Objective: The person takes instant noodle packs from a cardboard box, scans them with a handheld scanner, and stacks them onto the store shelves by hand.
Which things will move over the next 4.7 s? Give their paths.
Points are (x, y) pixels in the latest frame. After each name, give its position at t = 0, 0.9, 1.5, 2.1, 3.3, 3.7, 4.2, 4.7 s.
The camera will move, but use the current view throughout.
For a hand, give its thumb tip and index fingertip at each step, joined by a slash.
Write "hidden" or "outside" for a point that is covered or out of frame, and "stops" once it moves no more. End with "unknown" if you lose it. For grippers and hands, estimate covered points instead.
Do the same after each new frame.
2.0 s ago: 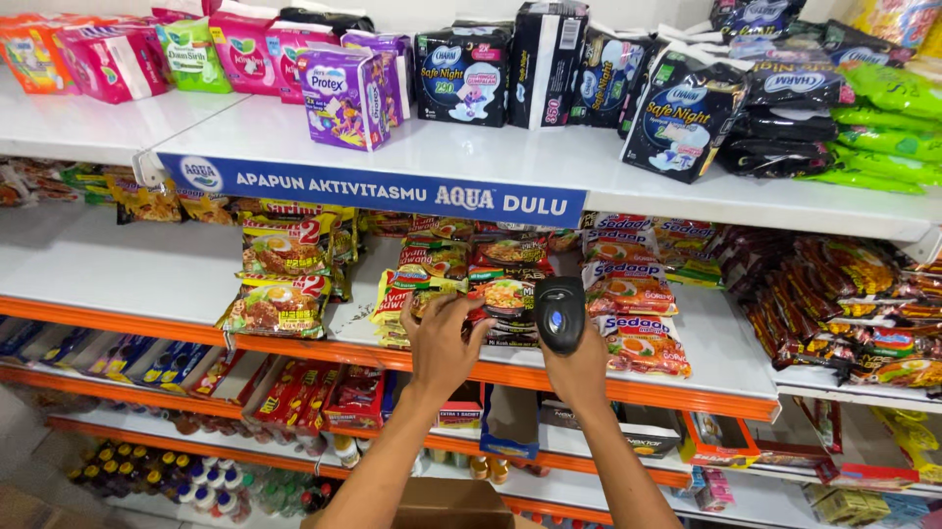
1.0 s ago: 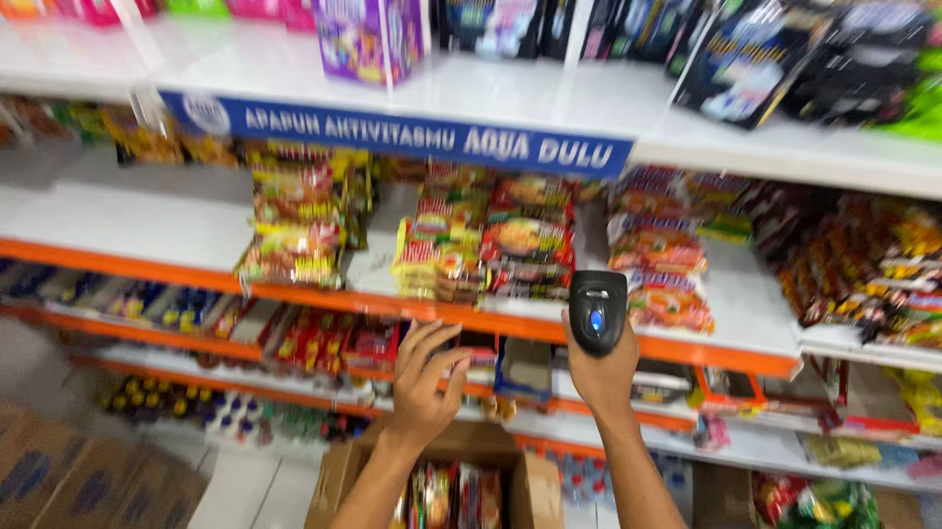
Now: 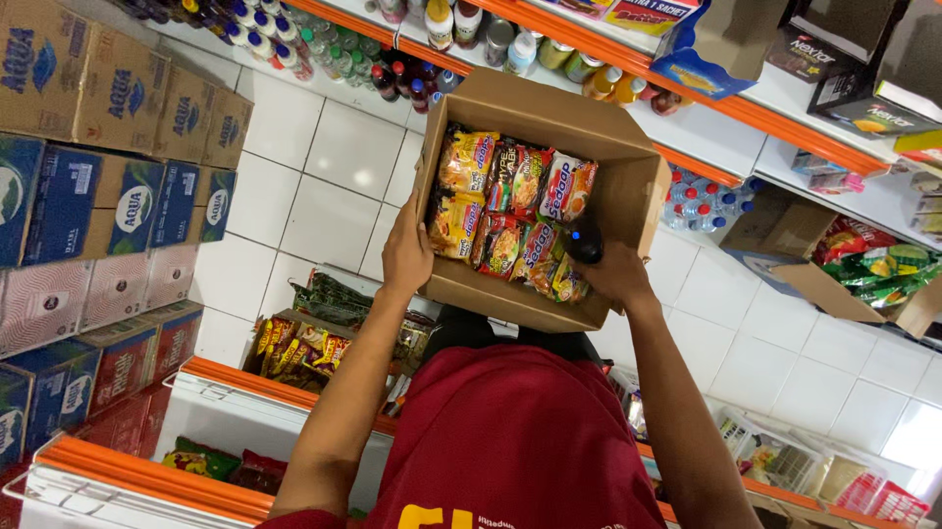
black handheld barcode scanner: (583, 241) (506, 218) (608, 219) (610, 212) (597, 214) (616, 213) (615, 216) (624, 214)
red and black Hype Abis noodle pack: (500, 245) (503, 250) (527, 208) (529, 204) (499, 239) (510, 230) (519, 216) (527, 215)
left hand: (421, 224)/(412, 188) (427, 219)/(417, 180) (466, 202)/(481, 188) (495, 220)/(489, 199) (444, 215)/(452, 224) (485, 228)/(470, 212) (495, 229)/(484, 202) (505, 243)/(496, 204)
right hand: (570, 260)/(588, 252) (513, 241)/(511, 224) (587, 250)/(591, 205) (568, 230)/(586, 200) (571, 230)/(576, 219) (559, 246)/(581, 218) (560, 248)/(582, 222) (567, 242)/(593, 220)

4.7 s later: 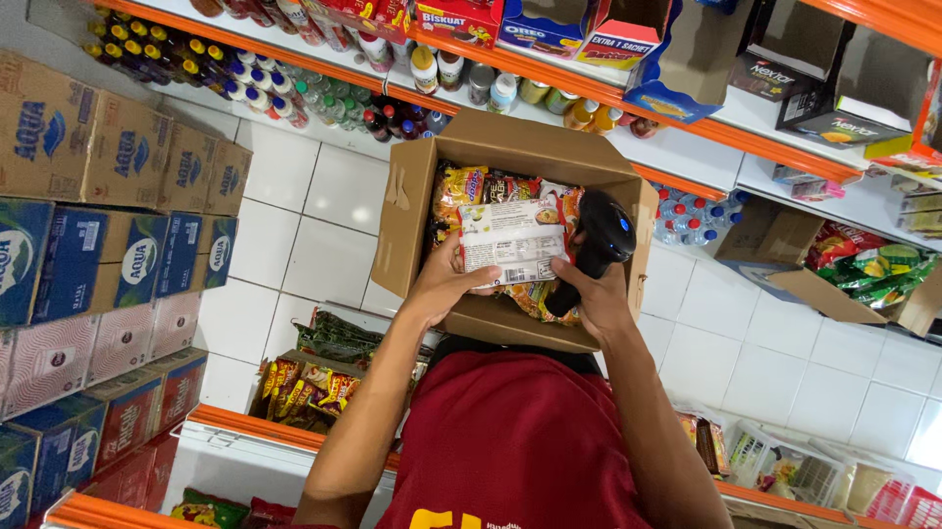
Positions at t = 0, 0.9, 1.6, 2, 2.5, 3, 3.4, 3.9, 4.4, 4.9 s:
black handheld barcode scanner: (603, 232) (555, 280) (657, 234) (731, 217) (927, 154) outside outside outside outside (910, 127)
red and black Hype Abis noodle pack: (512, 241) (493, 199) (573, 240) (653, 276) (802, 75) outside outside outside outside outside
left hand: (496, 270)/(485, 234) (489, 236)/(467, 194) (546, 284)/(562, 252) (611, 259)/(600, 180) (759, 92)/outside outside outside outside outside (689, 151)/(702, 135)
right hand: (554, 263)/(576, 240) (536, 311)/(546, 300) (616, 259)/(618, 240) (687, 273)/(690, 229) (804, 174)/(858, 139) outside outside outside outside (822, 135)/(937, 86)

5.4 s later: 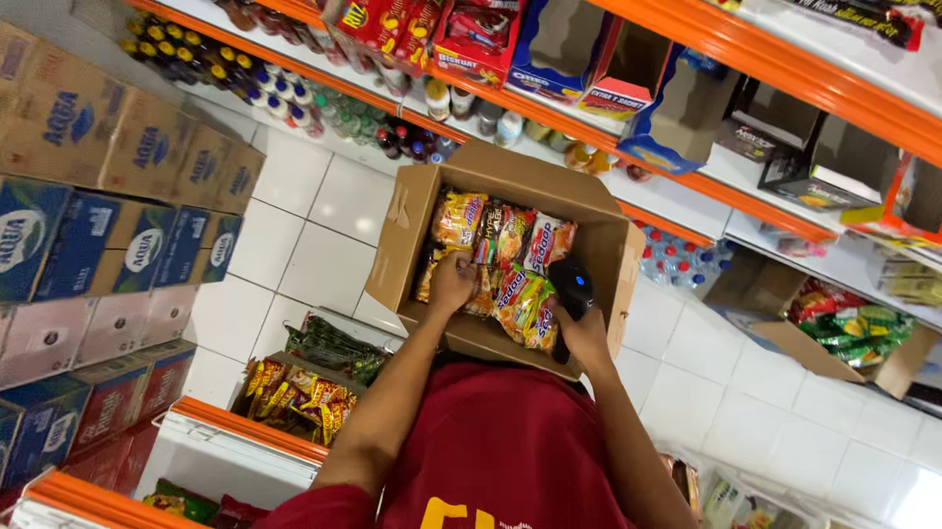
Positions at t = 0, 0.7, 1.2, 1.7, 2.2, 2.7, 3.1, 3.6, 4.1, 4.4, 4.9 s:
black handheld barcode scanner: (571, 285) (583, 292) (619, 264) (639, 270) (683, 269) (714, 273) (726, 274) (727, 268) (659, 313) (642, 321) (811, 269)
red and black Hype Abis noodle pack: (503, 234) (502, 224) (568, 262) (553, 267) (597, 261) (618, 260) (612, 259) (611, 256) (591, 225) (588, 222) (714, 218)
left hand: (473, 263)/(471, 256) (495, 241)/(482, 240) (524, 276)/(518, 254) (538, 276)/(551, 259) (561, 279)/(553, 246) (579, 283)/(573, 241) (572, 279)/(566, 245) (577, 278)/(574, 244) (568, 258)/(560, 220) (567, 257)/(558, 220) (683, 289)/(720, 229)
right hand: (553, 305)/(554, 301) (561, 297)/(558, 294) (565, 291)/(582, 256) (607, 285)/(612, 270) (632, 291)/(654, 272) (668, 295)/(678, 276) (664, 295)/(687, 275) (657, 291)/(688, 263) (633, 337)/(630, 323) (619, 348)/(614, 350) (702, 284)/(773, 231)

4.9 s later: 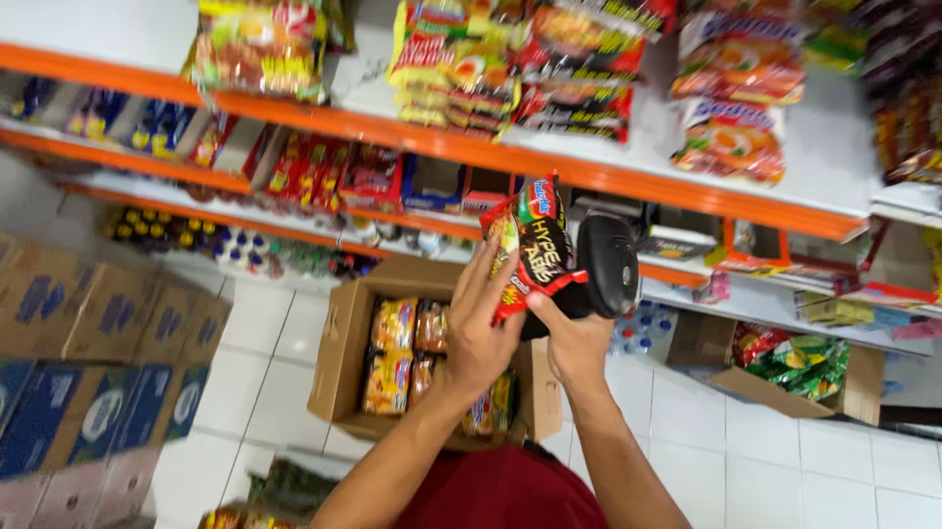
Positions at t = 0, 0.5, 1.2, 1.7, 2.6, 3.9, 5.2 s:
black handheld barcode scanner: (605, 267) (707, 143) (706, 67) (703, 61) (638, 251) (527, 352) (500, 299)
red and black Hype Abis noodle pack: (531, 247) (564, 142) (573, 71) (574, 61) (595, 61) stops
green and yellow Mie Sedaap Soto noodle pack: (490, 407) (490, 407) (490, 407) (490, 407) (490, 407) (494, 370) (430, 316)
left hand: (519, 302)/(509, 248) (551, 204)/(549, 132) (579, 109)/(549, 19) (583, 96)/(548, 8) (454, 299)/(454, 296) (497, 381)/(480, 356) (407, 333)/(401, 305)
right hand: (534, 296)/(575, 248) (649, 161)/(656, 142) (627, 104)/(659, 80) (626, 90)/(651, 70) (588, 252)/(605, 236) (509, 358)/(512, 361) (474, 327)/(484, 309)

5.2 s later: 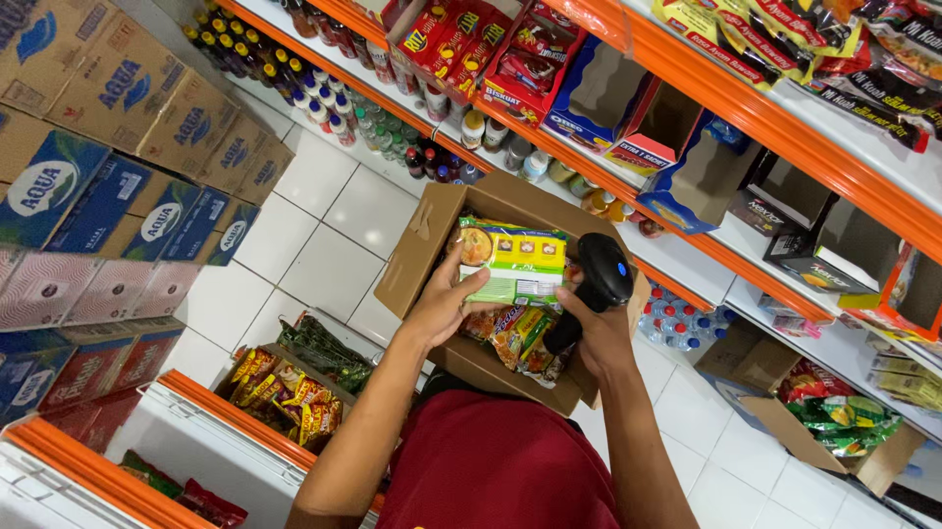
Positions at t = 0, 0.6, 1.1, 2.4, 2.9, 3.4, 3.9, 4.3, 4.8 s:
black handheld barcode scanner: (601, 275) (593, 271) (597, 270) (555, 326) (594, 313) (613, 293) (631, 286) (669, 281) (637, 289)
green and yellow Mie Sedaap Soto noodle pack: (511, 263) (493, 248) (494, 233) (489, 206) (489, 221) (521, 263) (533, 287) (560, 294) (546, 317)
left hand: (486, 274)/(479, 239) (479, 274)/(467, 226) (470, 252)/(496, 247) (489, 235)/(495, 217) (497, 253)/(491, 221) (480, 271)/(483, 232) (472, 258)/(487, 246) (474, 252)/(494, 249) (483, 263)/(482, 272)
right hand: (560, 294)/(575, 278) (543, 291)/(565, 273) (541, 280)/(568, 266) (522, 343)/(529, 333) (549, 319)/(557, 303) (557, 300)/(584, 281) (580, 303)/(604, 273) (615, 296)/(637, 273) (591, 309)/(609, 286)

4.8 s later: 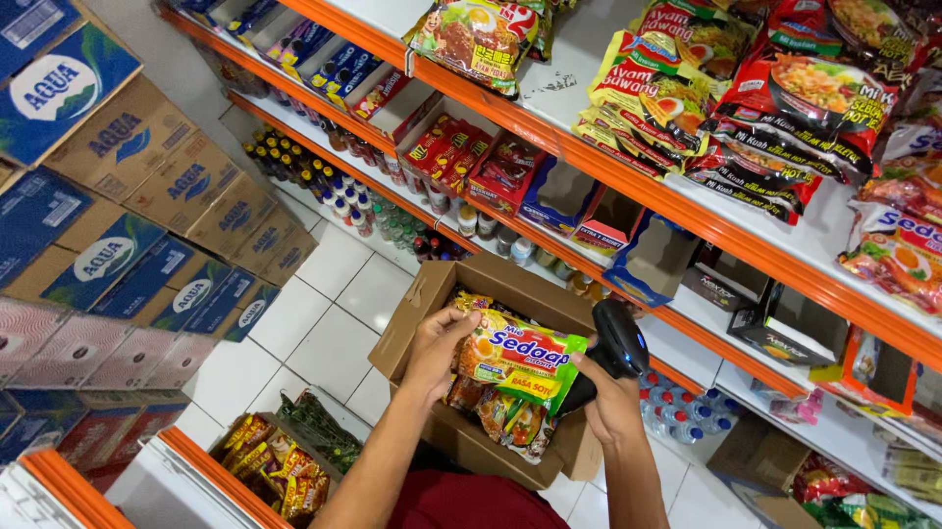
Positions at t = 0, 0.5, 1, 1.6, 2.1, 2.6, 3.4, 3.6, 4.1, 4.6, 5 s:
black handheld barcode scanner: (617, 341) (568, 333) (521, 294) (508, 278) (468, 258) (464, 262) (464, 254) (457, 241) (357, 133) outside outside
green and yellow Mie Sedaap Soto noodle pack: (520, 357) (467, 333) (421, 302) (417, 286) (390, 246) (391, 229) (389, 229) (377, 220) (283, 121) outside outside
left hand: (474, 317)/(474, 325) (430, 280)/(433, 281) (374, 243)/(376, 253) (359, 246)/(375, 249) (352, 221)/(346, 228) (351, 200)/(357, 200) (345, 202)/(347, 205) (325, 188)/(325, 197) (230, 100)/(245, 107) outside outside
right hand: (576, 360)/(593, 339) (524, 342)/(548, 325) (479, 308)/(504, 289) (463, 298)/(486, 276) (427, 267)/(462, 244) (419, 263)/(459, 249) (418, 261)/(452, 241) (411, 249)/(446, 228) (318, 150)/(343, 130) outside outside

